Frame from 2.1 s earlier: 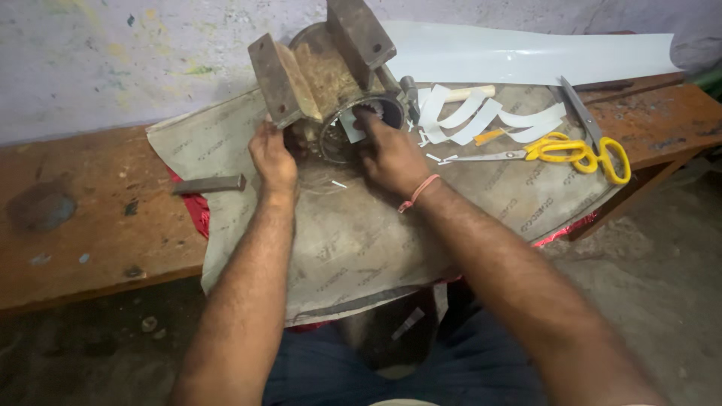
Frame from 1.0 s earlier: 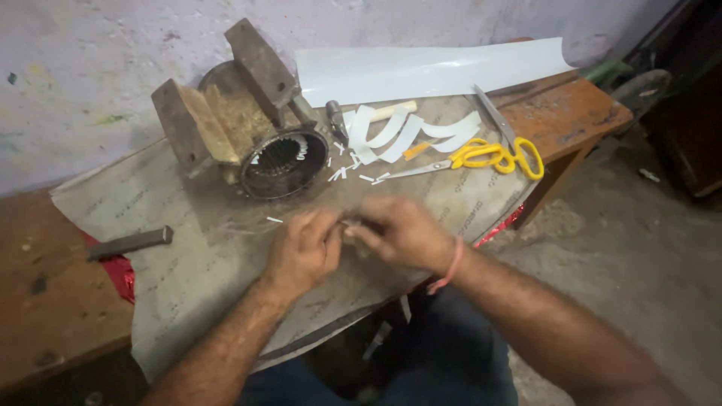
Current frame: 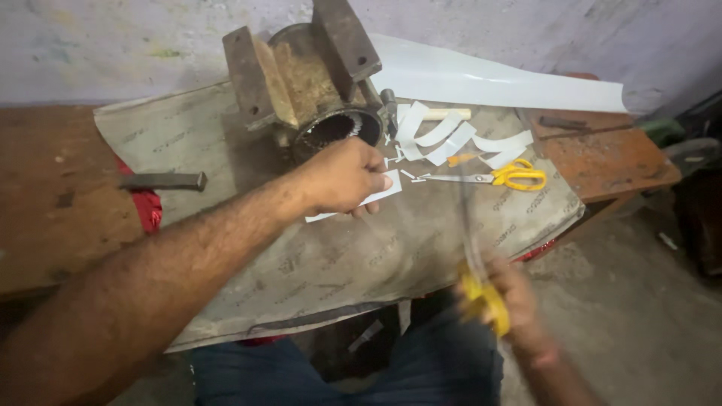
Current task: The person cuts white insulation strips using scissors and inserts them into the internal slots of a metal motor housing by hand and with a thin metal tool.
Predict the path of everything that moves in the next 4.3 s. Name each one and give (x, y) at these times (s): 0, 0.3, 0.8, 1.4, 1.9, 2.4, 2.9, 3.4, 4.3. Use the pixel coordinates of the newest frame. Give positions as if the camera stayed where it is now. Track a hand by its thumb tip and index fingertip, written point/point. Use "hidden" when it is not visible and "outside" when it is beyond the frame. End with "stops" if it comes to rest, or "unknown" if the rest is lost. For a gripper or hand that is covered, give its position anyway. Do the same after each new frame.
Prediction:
large yellow-handled scissors: (476, 271) (421, 280) (429, 280) (515, 234) (576, 174) (586, 180) stops
slim yellow-handled scissors: (489, 178) (489, 178) (489, 178) (489, 178) (489, 178) (489, 178) (489, 178) (489, 178) (506, 178)
white insulation strip: (361, 197) (359, 204) (367, 207) (379, 204) (386, 235) (402, 221) (399, 219) (398, 222) (420, 220)
left hand: (387, 181)/(381, 191) (387, 187)/(383, 197) (400, 187)/(396, 197) (403, 185)/(407, 182) (380, 203)/(380, 201) (389, 194)/(393, 180) (392, 203)/(390, 201) (386, 210)/(387, 208) (415, 220)/(390, 203)
right hand: (485, 309)/(463, 264) (433, 343)/(420, 272) (436, 327)/(427, 273) (501, 255)/(513, 228) (559, 198)/(569, 195) (401, 205)/(400, 195) (401, 209)/(404, 200) (412, 217)/(410, 213) (450, 195)/(456, 186)

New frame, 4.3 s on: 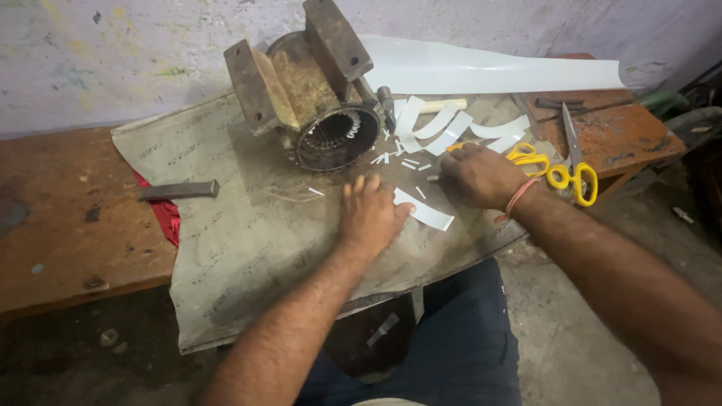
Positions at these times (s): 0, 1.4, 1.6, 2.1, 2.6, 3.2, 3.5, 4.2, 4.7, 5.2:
large yellow-handled scissors: (575, 159) (575, 159) (575, 159) (575, 159) (575, 159) (575, 159) (575, 159) (575, 159) (585, 153) (591, 176)
slim yellow-handled scissors: (503, 164) (479, 223) (497, 218) (474, 203) (480, 204) (491, 200) (537, 171) (495, 181) stops
white insulation strip: (420, 210) (402, 198) (412, 203) (401, 184) (402, 186) (406, 185) (421, 189) (392, 197) (399, 169) (386, 156)
left hand: (414, 210)/(390, 196) (404, 217)/(394, 203) (411, 220)/(395, 198) (407, 218)/(391, 187) (380, 198)/(402, 162) (384, 202)/(393, 180) (405, 234)/(410, 212) (383, 196)/(383, 182) (391, 184)/(390, 188) (396, 183)/(400, 180)
right hand: (447, 183)/(453, 174) (414, 194)/(419, 193) (430, 172)/(432, 168) (413, 198)/(407, 192) (411, 202)/(403, 193) (423, 215)/(413, 203) (467, 155)/(455, 141) (402, 213)/(390, 180) (572, 161)/(590, 155) (588, 184)/(606, 166)

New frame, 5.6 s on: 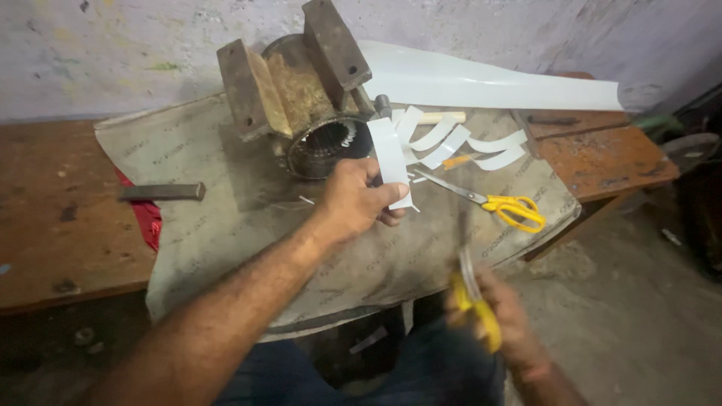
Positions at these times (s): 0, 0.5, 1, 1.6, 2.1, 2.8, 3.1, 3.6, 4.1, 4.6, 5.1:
large yellow-handled scissors: (468, 276) (428, 275) (428, 277) (431, 278) (432, 280) (425, 285) (423, 286) (427, 288) (527, 220) (570, 184) (558, 185)
white insulation strip: (390, 162) (398, 164) (396, 171) (396, 175) (404, 191) (396, 208) (397, 208) (404, 223) (392, 224) (372, 231) (368, 231)
left hand: (405, 188)/(404, 189) (412, 191)/(413, 194) (408, 195)/(410, 198) (407, 198)/(408, 200) (413, 212)/(411, 213) (394, 193)/(404, 189) (395, 195)/(403, 194) (403, 209)/(408, 212) (392, 218)/(400, 211) (376, 240)/(378, 207) (374, 239)/(389, 169)
right hand: (478, 333)/(456, 267) (437, 337)/(416, 267) (436, 334)/(419, 269) (436, 333)/(423, 275) (439, 337)/(425, 273) (433, 352)/(418, 286) (424, 348)/(416, 286) (430, 343)/(419, 278) (502, 248)/(517, 221) (552, 186)/(563, 192) (401, 258)/(386, 218)

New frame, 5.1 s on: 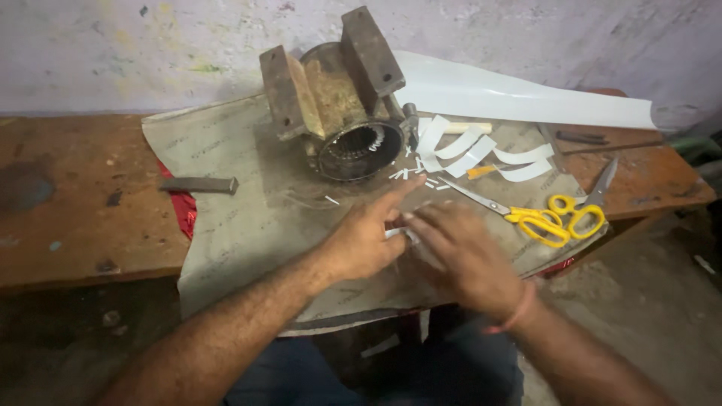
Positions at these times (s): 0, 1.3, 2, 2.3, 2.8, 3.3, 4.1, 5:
white insulation strip: (397, 232) (358, 209) (378, 150) stops
left hand: (402, 240)/(422, 174) (350, 203)/(351, 202) (305, 176)/(308, 174) (304, 176)/(307, 174) stops
right hand: (427, 262)/(417, 221) (365, 228)/(363, 203) (377, 160)/(385, 157) (372, 160)/(377, 154) (368, 176)/(373, 152) (374, 162)/(373, 157) (370, 180)/(379, 173) (376, 174)/(380, 167)

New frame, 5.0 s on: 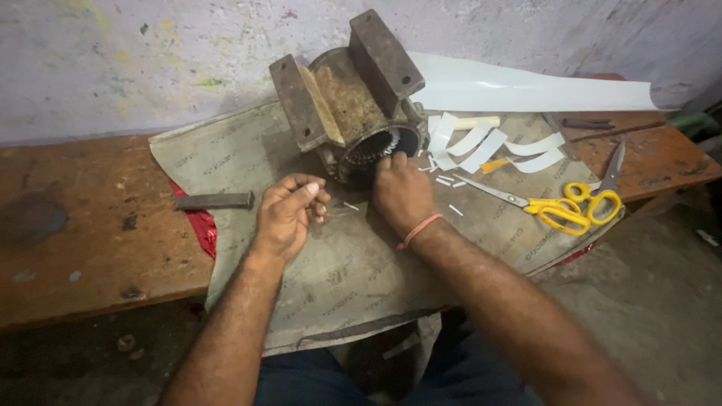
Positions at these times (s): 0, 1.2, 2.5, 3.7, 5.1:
left hand: (311, 187)/(317, 183) (307, 187)/(318, 181) (302, 175)/(307, 172) (342, 51)/(342, 64) (314, 54)/(319, 67)
right hand: (385, 176)/(389, 169) (393, 175)/(432, 117) (404, 163)/(445, 109) (392, 143)/(419, 114) (400, 148)/(417, 125)

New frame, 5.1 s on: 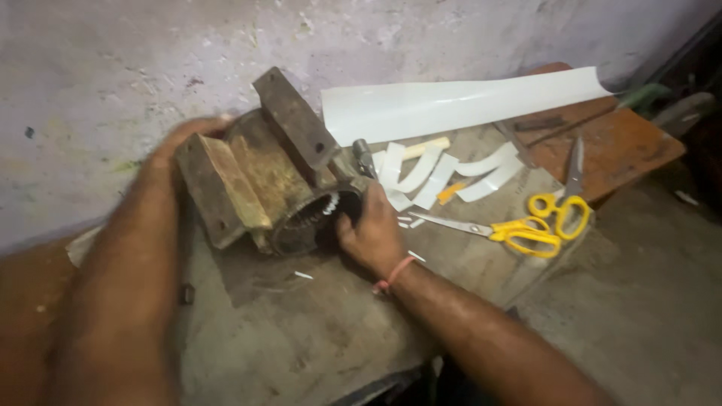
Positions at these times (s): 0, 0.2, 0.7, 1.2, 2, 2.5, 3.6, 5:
slim yellow-handled scissors: (491, 231) (491, 231) (491, 231) (491, 231) (491, 231) (491, 231) (491, 231) (483, 277)
white insulation strip: (390, 173) (390, 173) (398, 176) (406, 247) (399, 289) (400, 282) (396, 277) (400, 261)
left hand: (239, 122)/(248, 133) (171, 128)/(180, 138) (138, 262)/(151, 264) (332, 314)/(328, 284) (383, 277)/(382, 251) (385, 279)/(380, 278) (379, 291)/(384, 285) (384, 277)/(375, 264)
right hand: (345, 213)/(358, 185) (375, 208)/(384, 180) (414, 183)/(399, 174) (407, 251)/(409, 234) (394, 286)/(388, 271) (396, 282)/(399, 273) (440, 283)/(419, 278) (412, 267)/(412, 262)

